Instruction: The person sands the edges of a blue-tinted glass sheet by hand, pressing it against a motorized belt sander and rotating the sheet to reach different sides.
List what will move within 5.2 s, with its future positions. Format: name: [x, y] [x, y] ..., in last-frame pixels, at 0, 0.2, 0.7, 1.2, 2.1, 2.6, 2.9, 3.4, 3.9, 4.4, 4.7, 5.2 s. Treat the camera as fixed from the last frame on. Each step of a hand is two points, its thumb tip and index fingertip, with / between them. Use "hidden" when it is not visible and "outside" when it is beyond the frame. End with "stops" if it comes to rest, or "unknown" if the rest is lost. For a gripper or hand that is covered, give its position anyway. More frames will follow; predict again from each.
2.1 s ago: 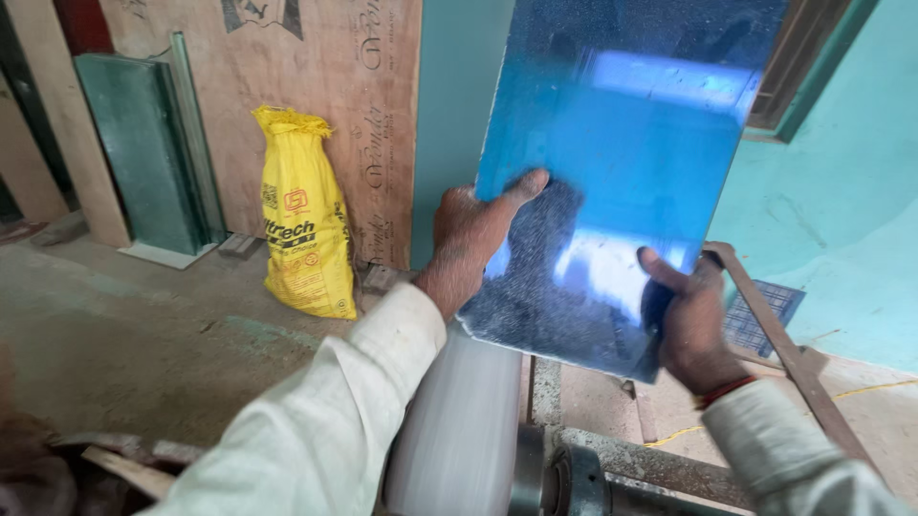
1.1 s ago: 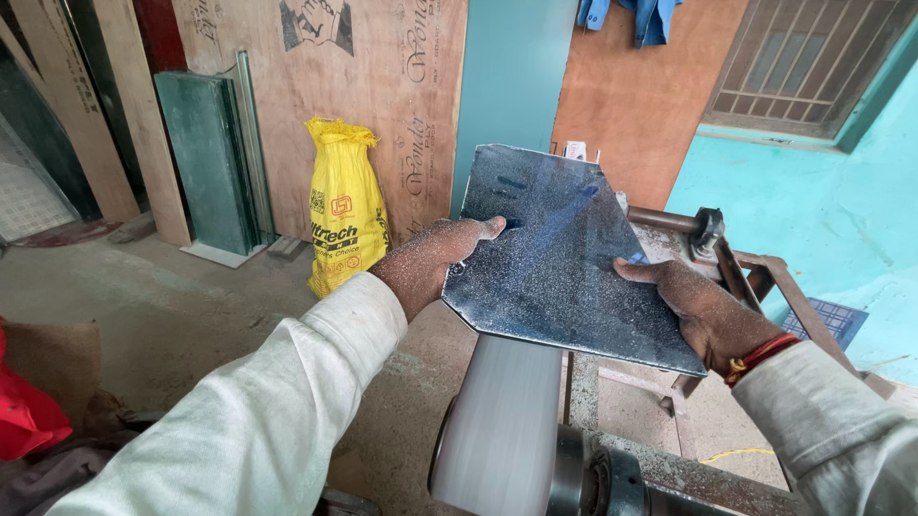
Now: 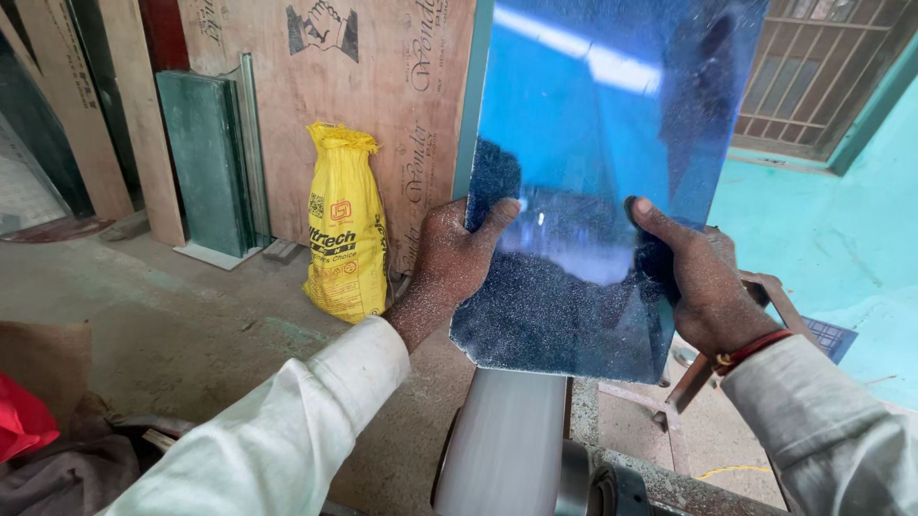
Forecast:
blue-tinted glass sheet: [591, 151] [604, 136] [588, 237] [593, 254] [596, 248] [567, 167] [543, 196] [524, 209] [515, 183] [531, 179] [534, 178] [541, 185]
left hand: [516, 205]/[509, 216] [539, 190]/[528, 191] [541, 206]/[547, 211] [550, 233]/[551, 245] [531, 239]/[536, 255] [501, 197]/[503, 206] [499, 207]/[477, 208] [489, 220]/[446, 206] [480, 204]/[441, 203] [492, 201]/[450, 197] [494, 203]/[453, 198] [502, 211]/[458, 205]
right hand: [638, 206]/[626, 221] [649, 182]/[642, 192] [621, 226]/[613, 259] [624, 236]/[621, 254] [637, 235]/[646, 255] [629, 182]/[630, 207] [602, 206]/[598, 211] [571, 216]/[569, 229] [566, 205]/[575, 233] [585, 204]/[578, 223] [587, 208]/[580, 233] [599, 212]/[586, 224]

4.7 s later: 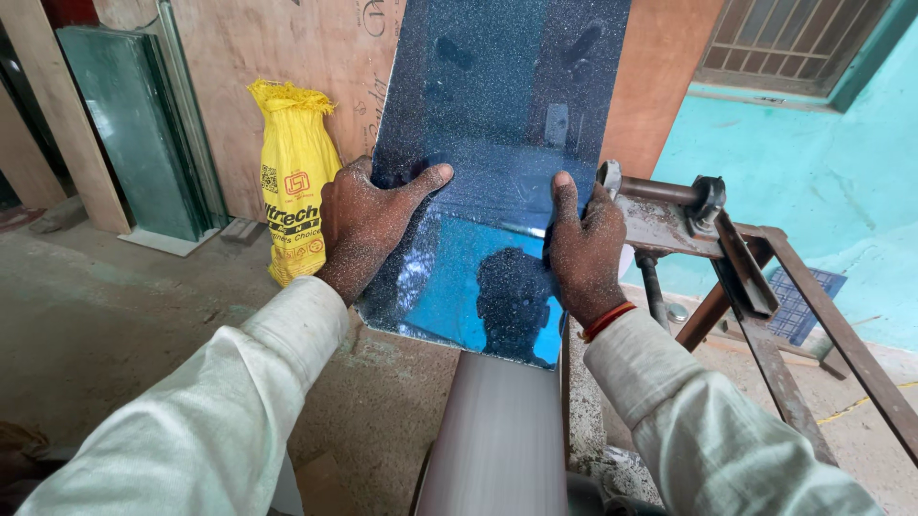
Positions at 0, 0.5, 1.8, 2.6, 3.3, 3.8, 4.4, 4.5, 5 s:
blue-tinted glass sheet: [496, 143] [504, 152] [559, 166] [596, 159] [568, 141] [528, 131] [490, 134] stops
left hand: [448, 177]/[401, 171] [459, 186]/[409, 179] [509, 201]/[470, 201] [542, 196]/[492, 194] [515, 185]/[470, 188] [470, 182]/[431, 188] [434, 175]/[397, 186] [436, 172]/[397, 181] [434, 168]/[398, 175]
right hand: [560, 178]/[553, 206] [574, 182]/[560, 195] [633, 198]/[613, 217] [670, 199]/[659, 237] [650, 186]/[640, 222] [607, 172]/[599, 212] [571, 171]/[558, 195] [570, 170]/[559, 204] [568, 171]/[559, 206]

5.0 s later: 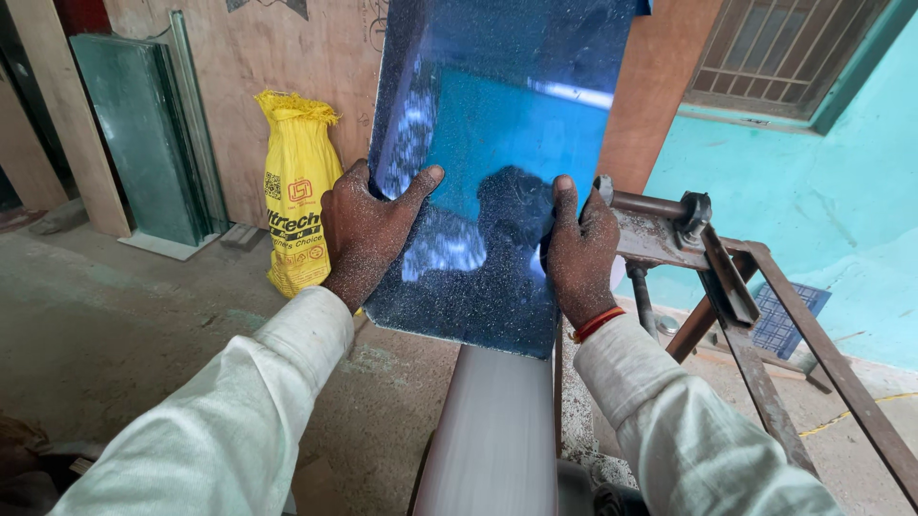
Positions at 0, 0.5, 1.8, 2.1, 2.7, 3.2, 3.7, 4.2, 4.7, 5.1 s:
blue-tinted glass sheet: [491, 143] [504, 161] [616, 159] [593, 142] [512, 135] [499, 132] [573, 177] [572, 183] [517, 164] [489, 152]
left hand: [440, 176]/[405, 182] [456, 190]/[418, 183] [557, 195]/[518, 198] [528, 189]/[488, 194] [450, 179]/[419, 177] [439, 180]/[405, 179] [516, 206]/[478, 213] [525, 211]/[489, 229] [463, 179]/[463, 215] [454, 186]/[418, 226]
right hand: [565, 182]/[556, 214] [576, 194]/[555, 211] [688, 207]/[672, 229] [663, 201]/[646, 225] [585, 185]/[576, 209] [576, 187]/[566, 218] [647, 204]/[631, 241] [657, 206]/[659, 241] [618, 169]/[630, 220] [592, 160]/[608, 205]

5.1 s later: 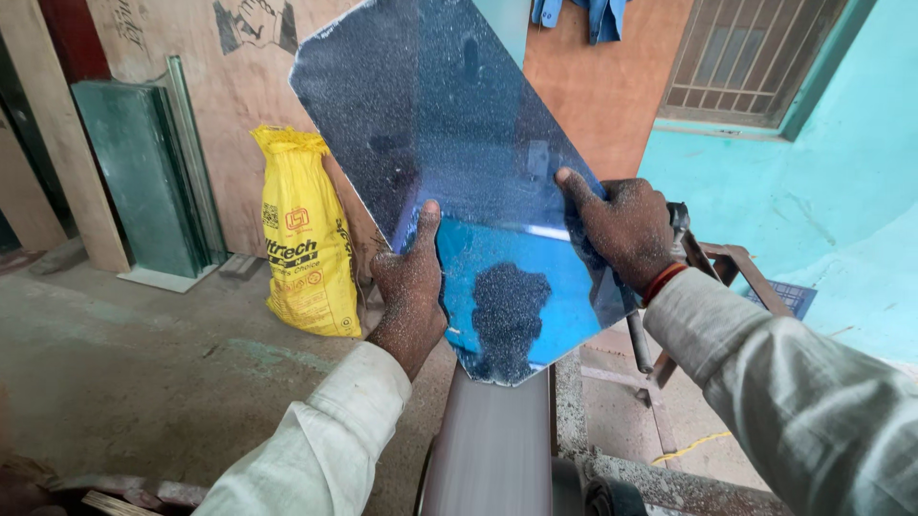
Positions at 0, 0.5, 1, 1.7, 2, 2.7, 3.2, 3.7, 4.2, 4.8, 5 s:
blue-tinted glass sheet: [466, 175] [464, 175] [468, 189] [473, 228] [475, 197] [466, 159] [454, 148] [479, 207] [479, 215] [453, 156] [443, 148]
left hand: [435, 208]/[405, 249] [438, 209]/[410, 237] [444, 215]/[409, 249] [440, 238]/[414, 266] [447, 220]/[425, 257] [443, 199]/[435, 229] [435, 198]/[434, 237] [448, 223]/[429, 256] [449, 226]/[427, 272] [432, 200]/[417, 222] [424, 194]/[397, 200]
right hand: [562, 177]/[583, 217] [564, 178]/[589, 223] [560, 187]/[585, 228] [547, 210]/[574, 236] [562, 189]/[589, 229] [574, 159]/[597, 209] [568, 154]/[593, 194] [565, 194]/[589, 233] [564, 197]/[594, 236] [583, 150]/[616, 190] [636, 145]/[708, 143]

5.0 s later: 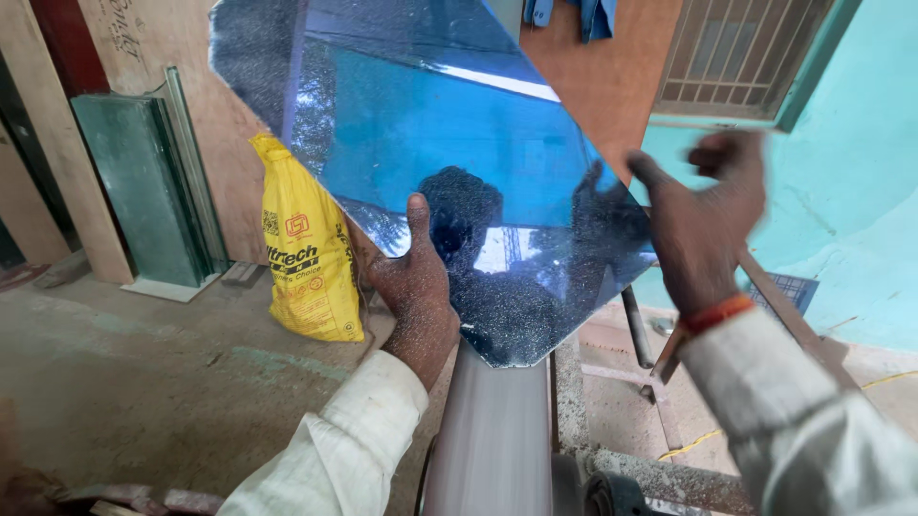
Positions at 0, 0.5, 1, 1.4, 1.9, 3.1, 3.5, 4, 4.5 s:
blue-tinted glass sheet: [438, 151] [485, 143] [514, 166] [514, 212] [435, 242] [381, 258] [380, 254] [376, 257] [384, 257]
left hand: [419, 196]/[392, 203] [452, 181]/[455, 203] [253, 155]/[404, 139] [108, 124]/[278, 175] [267, 173]/[263, 204] [225, 194]/[191, 213] [219, 189]/[198, 213] [226, 194]/[196, 218] [240, 192]/[214, 220]
right hand: [629, 145]/[700, 142] [650, 231]/[619, 231] [698, 228]/[664, 233] [715, 235]/[705, 224] [596, 212]/[600, 224] [532, 228]/[543, 247] [530, 226]/[548, 247] [534, 232]/[544, 249] [539, 235]/[551, 256]

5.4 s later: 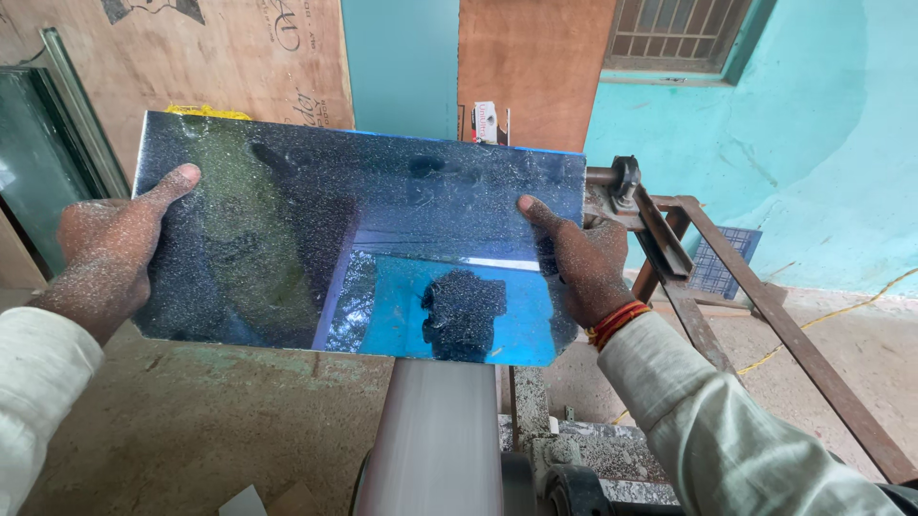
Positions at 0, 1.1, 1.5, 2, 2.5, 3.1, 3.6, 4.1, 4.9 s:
blue-tinted glass sheet: [359, 238] [460, 254] [497, 256] [553, 261] [585, 261] [613, 247] [615, 241] [618, 238] [596, 245]
left hand: [191, 183]/[168, 213] [307, 187]/[279, 194] [342, 193]/[324, 199] [391, 205]/[374, 218] [422, 207]/[416, 206] [442, 200]/[421, 231] [442, 200]/[418, 240] [442, 198]/[426, 225] [416, 202]/[400, 223]
right hand: [526, 209]/[534, 222] [615, 226]/[620, 231] [653, 226]/[654, 239] [706, 219]/[717, 243] [738, 214]/[751, 240] [780, 203]/[779, 226] [786, 196]/[786, 215] [792, 191]/[781, 205] [761, 195]/[754, 211]

